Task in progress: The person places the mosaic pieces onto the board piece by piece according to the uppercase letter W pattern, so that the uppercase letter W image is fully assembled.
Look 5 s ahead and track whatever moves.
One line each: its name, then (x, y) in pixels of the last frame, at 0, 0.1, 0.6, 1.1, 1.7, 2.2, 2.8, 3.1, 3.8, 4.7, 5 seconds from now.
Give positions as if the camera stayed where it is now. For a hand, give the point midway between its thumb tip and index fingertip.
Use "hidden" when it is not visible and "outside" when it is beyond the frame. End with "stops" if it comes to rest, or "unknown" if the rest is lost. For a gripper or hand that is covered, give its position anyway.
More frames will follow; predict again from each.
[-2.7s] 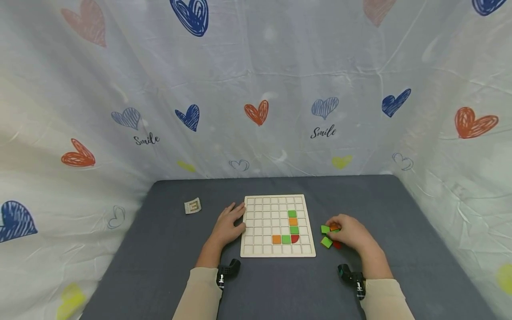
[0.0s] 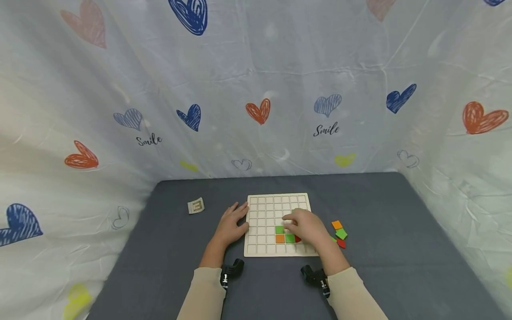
orange square mosaic tile: (337, 225) (337, 225) (337, 225) (336, 224) (336, 223) (334, 221) (333, 212) (325, 203) (292, 203) (279, 221) (279, 221)
right hand: (281, 224) (286, 221) (324, 216) (333, 225) (334, 221) (336, 221) (335, 214) (327, 205) (293, 206) (278, 222) (278, 222)

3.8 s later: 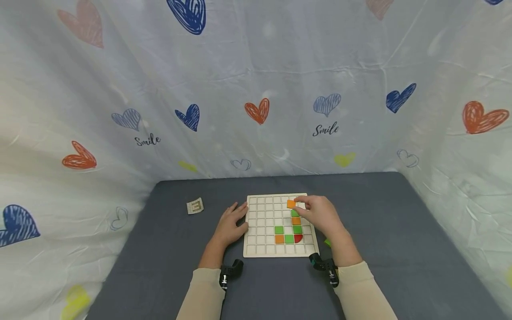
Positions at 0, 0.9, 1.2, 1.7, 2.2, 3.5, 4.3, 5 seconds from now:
orange square mosaic tile: (291, 204) (278, 221) stops
green square mosaic tile: (327, 243) (327, 243) (327, 243) (327, 243) hidden (332, 240) (321, 234) (288, 234)
right hand: (293, 206) (278, 222) (277, 222) (278, 220) (292, 221) (330, 242) (319, 237) (288, 237)

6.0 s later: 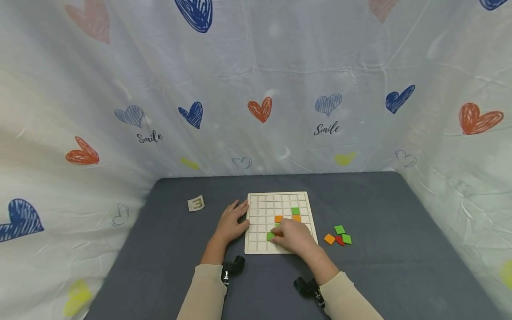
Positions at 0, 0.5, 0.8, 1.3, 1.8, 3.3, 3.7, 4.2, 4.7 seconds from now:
red quarter-circle mosaic tile: (340, 240) (340, 240) (340, 240) (340, 240) (337, 236) (305, 215) (283, 216) (262, 233) (263, 236)
right hand: (269, 238) (269, 237) (276, 231) (328, 233) (335, 238) (307, 219) (282, 220) (262, 237) (262, 239)

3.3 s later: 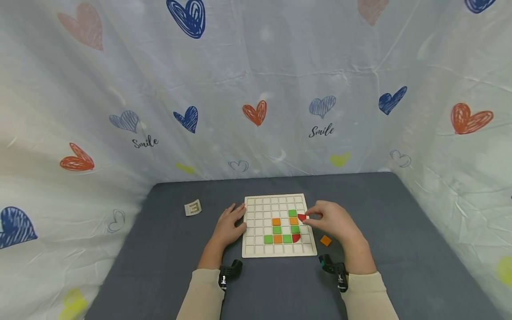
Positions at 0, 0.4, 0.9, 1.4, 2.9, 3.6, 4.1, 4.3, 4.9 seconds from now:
red quarter-circle mosaic tile: (302, 217) (279, 218) (259, 236) stops
green square mosaic tile: (337, 228) (337, 228) (337, 228) (337, 228) (337, 228) (338, 223) (337, 221) (337, 220) (318, 209)
right hand: (303, 221) (279, 223) (259, 240) (259, 242) (329, 219) (338, 225) (339, 224) (339, 222) (319, 210)

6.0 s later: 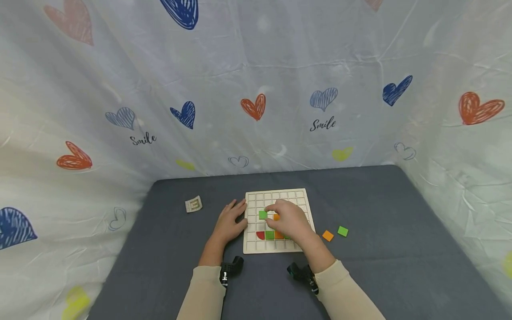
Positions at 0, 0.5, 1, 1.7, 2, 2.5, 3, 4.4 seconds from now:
green square mosaic tile: (263, 214) (259, 226) stops
orange square mosaic tile: (328, 236) (328, 236) (328, 236) (328, 236) (328, 236) (328, 236) (328, 236) (318, 206)
right hand: (264, 217) (259, 226) (260, 225) (257, 225) (259, 224) (288, 215) (322, 226) (320, 207)

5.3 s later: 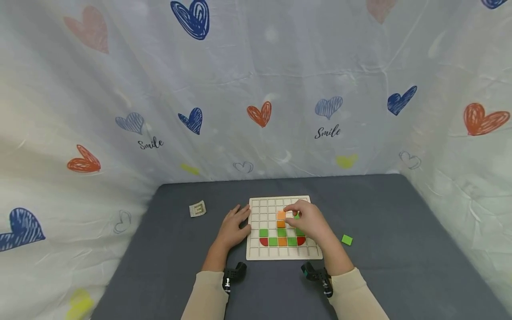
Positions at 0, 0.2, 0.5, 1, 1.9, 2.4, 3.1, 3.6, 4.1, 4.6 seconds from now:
orange square mosaic tile: (282, 215) (272, 218) (265, 221) stops
green square mosaic tile: (346, 240) (346, 240) (346, 240) (346, 240) (346, 240) (346, 240) (345, 235) (342, 225) (331, 214) (301, 205)
right hand: (282, 217) (273, 220) (265, 222) (263, 226) (284, 220) (331, 228) (346, 238) (343, 227) (332, 217) (301, 206)

